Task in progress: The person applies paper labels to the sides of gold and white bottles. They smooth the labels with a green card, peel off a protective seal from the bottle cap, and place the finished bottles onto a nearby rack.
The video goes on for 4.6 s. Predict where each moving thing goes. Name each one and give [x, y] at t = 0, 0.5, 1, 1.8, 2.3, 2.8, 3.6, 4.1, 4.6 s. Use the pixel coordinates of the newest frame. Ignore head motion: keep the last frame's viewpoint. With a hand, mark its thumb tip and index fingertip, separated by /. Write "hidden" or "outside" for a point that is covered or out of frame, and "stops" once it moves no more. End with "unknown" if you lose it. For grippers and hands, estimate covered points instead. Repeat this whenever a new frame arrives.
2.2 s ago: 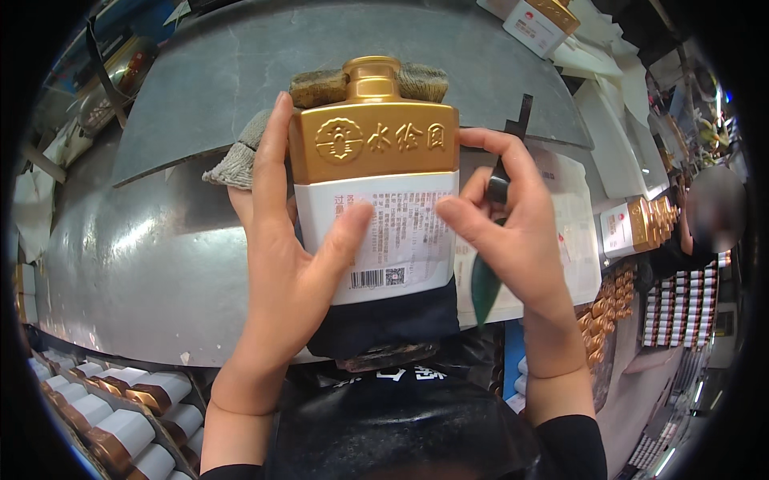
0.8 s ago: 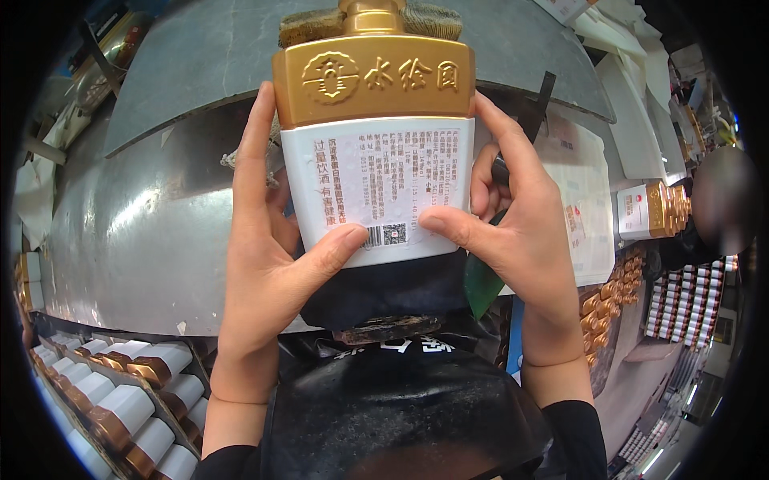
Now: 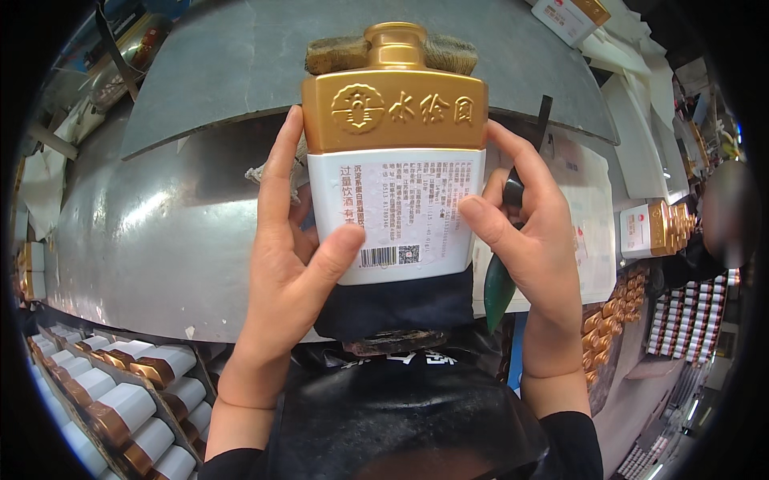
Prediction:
gold and white bottle: [395, 161] [395, 159] [395, 159] [382, 168] [398, 159] [391, 158] [391, 158] [391, 158] [429, 179]
green card: [499, 290] [495, 290] [501, 284] [394, 316] [511, 132] [335, 308] [453, 273] [345, 233] [535, 291]
black metal blade tool: [536, 138] [536, 134] [537, 133] [534, 379] [654, 154] [473, 376] [562, 352] [312, 327] [578, 123]
left hand: [367, 225]/[293, 114] [373, 229]/[294, 111] [380, 244]/[297, 118] [329, 238]/[293, 134] [386, 256]/[310, 132] [300, 219]/[297, 158] [282, 217]/[293, 164] [233, 216]/[245, 170] [373, 284]/[358, 190]
right hand: [455, 208]/[473, 133] [443, 217]/[474, 130] [452, 212]/[475, 129] [428, 304]/[402, 314] [506, 149]/[521, 130] [399, 275]/[374, 271] [472, 285]/[453, 295] [353, 280]/[337, 269] [500, 205]/[507, 117]

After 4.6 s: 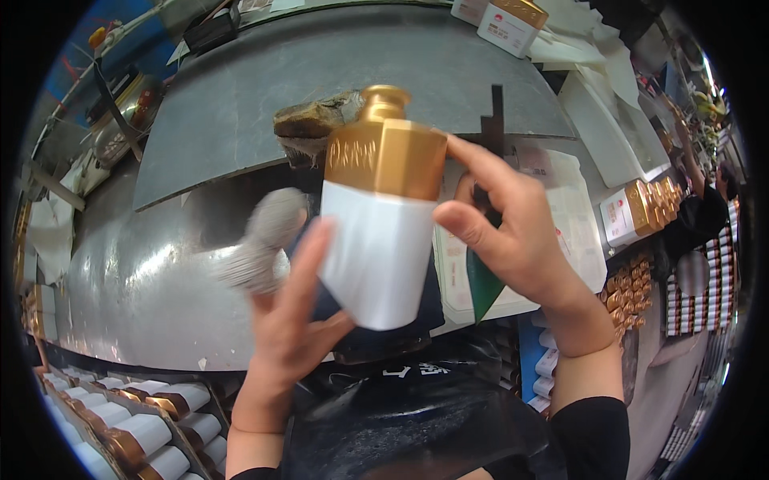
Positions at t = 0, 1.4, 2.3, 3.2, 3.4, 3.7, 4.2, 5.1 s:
gold and white bottle: [382, 206] [365, 198] [365, 198] [365, 198] [365, 198] [365, 198] [365, 198] [351, 195]
green card: [483, 282] [514, 272] [556, 300] hidden hidden hidden [582, 333] [461, 296]
black metal blade tool: [493, 132] [515, 209] [548, 312] [562, 294] [577, 310] [572, 309] [597, 281] [512, 190]
label with red logo and large characters: [560, 243] [560, 243] [526, 278] [530, 269] [543, 282] [544, 281] [560, 292] [357, 231]
left hand: [355, 302]/[320, 221] [232, 274]/[206, 231] [216, 290]/[203, 250] [230, 263]/[229, 218] [229, 265]/[228, 219] [227, 264]/[226, 217] [317, 242]/[322, 186] [331, 248]/[272, 165]
right hand: [427, 214]/[440, 144] [501, 240]/[498, 211] [526, 310]/[529, 291] [551, 301]/[548, 279] [558, 306]/[558, 294] [554, 301]/[555, 290] [572, 292]/[564, 294] [432, 249]/[432, 197]

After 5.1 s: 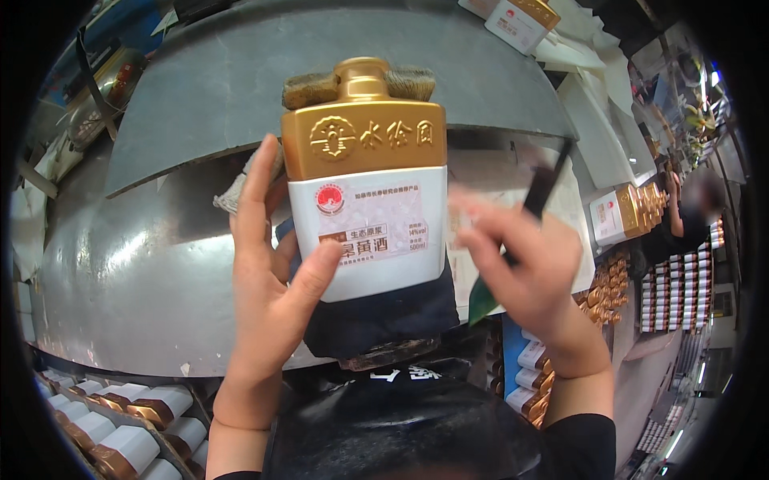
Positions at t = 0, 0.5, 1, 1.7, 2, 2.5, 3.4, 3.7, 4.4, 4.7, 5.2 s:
green card: [483, 298] [473, 285] [463, 294] [480, 291] [460, 300] [461, 300] [418, 330] stops
black metal blade tool: [541, 190] [485, 147] [479, 156] [485, 161] [482, 163] [483, 159] [413, 290] stops
left hand: [343, 244]/[272, 143] [357, 228]/[276, 139] [362, 234]/[276, 139] [293, 231]/[264, 159] [340, 242]/[272, 162] [345, 243]/[279, 163] [332, 244]/[359, 210] [348, 243]/[380, 217] [357, 264]/[393, 247] [365, 266]/[397, 254] [363, 265]/[394, 258]
right hand: [451, 246]/[457, 190] [415, 234]/[435, 150] [410, 244]/[431, 158] [433, 224]/[440, 161] [416, 238]/[434, 165] [422, 236]/[436, 166] [384, 345]/[374, 328] [398, 342]/[377, 327] [381, 344]/[383, 335] stops

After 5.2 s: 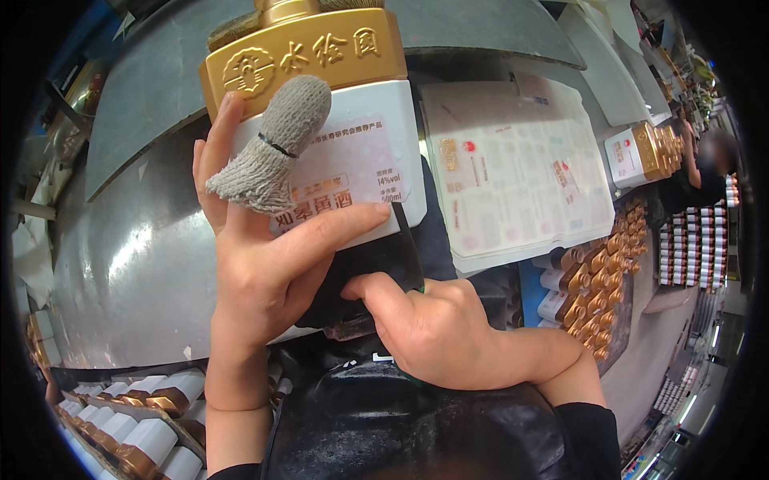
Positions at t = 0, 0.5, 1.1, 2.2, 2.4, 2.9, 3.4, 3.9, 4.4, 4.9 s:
gold and white bottle: [318, 120] [314, 124] [315, 127] [323, 123] [326, 120] [312, 125] [317, 123] [321, 126] [321, 126] [303, 134]
green card: [416, 292] [486, 296] [465, 265] [530, 125] [399, 192] [326, 145] [437, 223] [303, 282] [294, 257] [559, 245]
black metal blade tool: [406, 246] [498, 120] [446, 94] [570, 63] [553, 39] [514, 110] [583, 194] [458, 371] [243, 332] [576, 168]
label with red logo and large characters: [334, 170] [331, 175] [329, 175] [330, 176] [329, 176] [319, 180] [321, 176] [311, 180] stops
left hand: [333, 220]/[366, 208] [249, 209]/[198, 134] [294, 201]/[220, 122] [321, 222]/[229, 122] [319, 223]/[227, 123] [267, 221]/[221, 140] [300, 213]/[226, 128] [220, 224]/[200, 163] [174, 231]/[173, 178] [157, 216]/[153, 173]
right hand: [376, 310]/[370, 294] [437, 203]/[442, 186] [390, 188]/[436, 166] [531, 90]/[524, 66] [400, 175]/[386, 118] [384, 200]/[341, 204] [463, 226]/[441, 230] [364, 245]/[310, 252] [306, 314]/[316, 300] [543, 190]/[536, 182]

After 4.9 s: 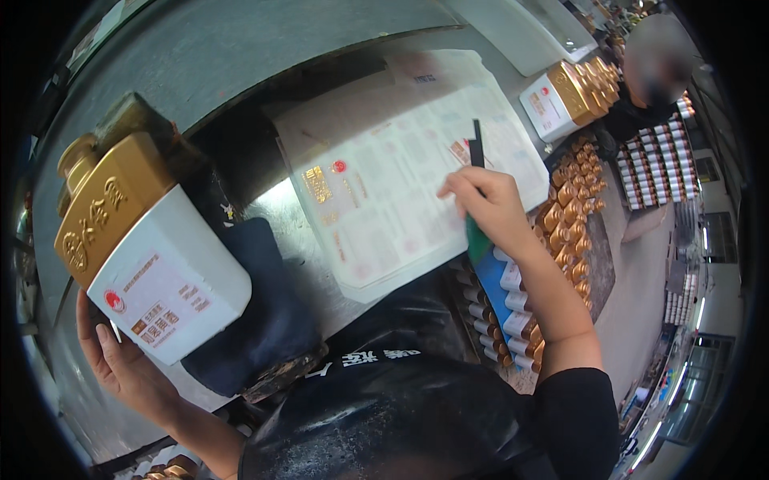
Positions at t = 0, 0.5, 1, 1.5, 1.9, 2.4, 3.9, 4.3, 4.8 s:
gold and white bottle: [150, 246] [143, 264] [147, 251] [147, 251] [147, 251] [147, 251] [153, 249] stops
green card: [477, 240] hidden hidden hidden [490, 294] [189, 259] [178, 130] [172, 128] [168, 116]
black metal blade tool: [477, 146] [496, 228] [449, 261] [498, 240] [501, 204] [152, 97] [102, 39] [96, 45] [93, 50]
small narrow text label: hidden [444, 234] [420, 238] [439, 251] [453, 254] [83, 151] [108, 177] stops
left hand: [96, 334]/[82, 297] [80, 338]/[62, 312] [75, 370]/[57, 341] [78, 370]/[60, 343] [88, 378]/[54, 337] [42, 258]/[49, 210] [99, 201]/[100, 179] [101, 203]/[102, 175] [98, 205]/[108, 167]
right hand: [441, 185]/[433, 177] [476, 246]/[464, 229] [424, 290]/[415, 260] [456, 259]/[449, 237] [461, 254]/[460, 249] [180, 148]/[87, 150] [118, 161]/[134, 114] [107, 175]/[137, 117] [110, 170]/[137, 113]

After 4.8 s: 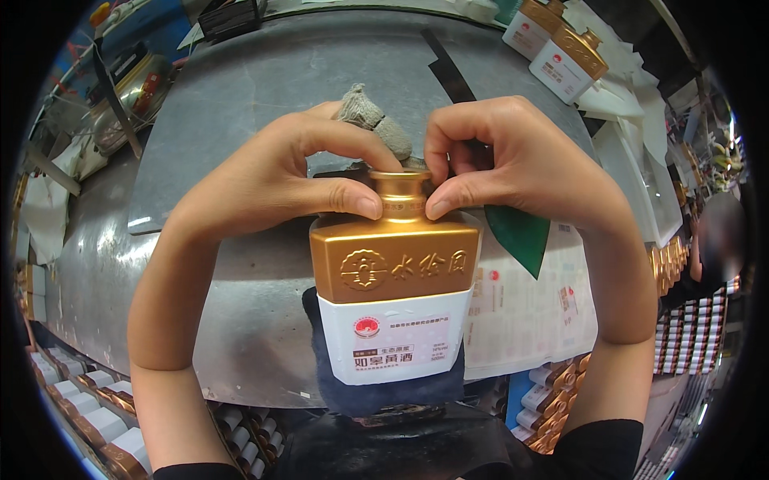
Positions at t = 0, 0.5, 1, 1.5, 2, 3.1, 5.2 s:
gold and white bottle: [394, 286] [391, 284] [389, 282] [389, 282] [389, 282] [554, 228] hidden
green card: [519, 235] [522, 231] [542, 248] [558, 320] [564, 329] [679, 285] [635, 341]
black metal blade tool: [449, 77] [442, 76] [529, 91] [581, 218] [586, 241] hidden [689, 266]
label with red logo and large characters: [400, 341] [400, 341] [400, 341] [400, 341] [400, 341] [534, 284] hidden
small narrow text label: [402, 209] [397, 204] [419, 197] [419, 197] hidden hidden hidden
left hand: [381, 225]/[380, 184] [373, 221]/[377, 181] [369, 225]/[374, 138] [322, 222]/[331, 194] [415, 262]/[398, 201] [224, 353]/[239, 259] unknown
right hand: [427, 214]/[457, 180] [431, 207]/[457, 174] [477, 180]/[486, 168] [540, 263]/[540, 269] [549, 281]/[552, 287] [671, 175]/[634, 177] [654, 284]/[640, 274]

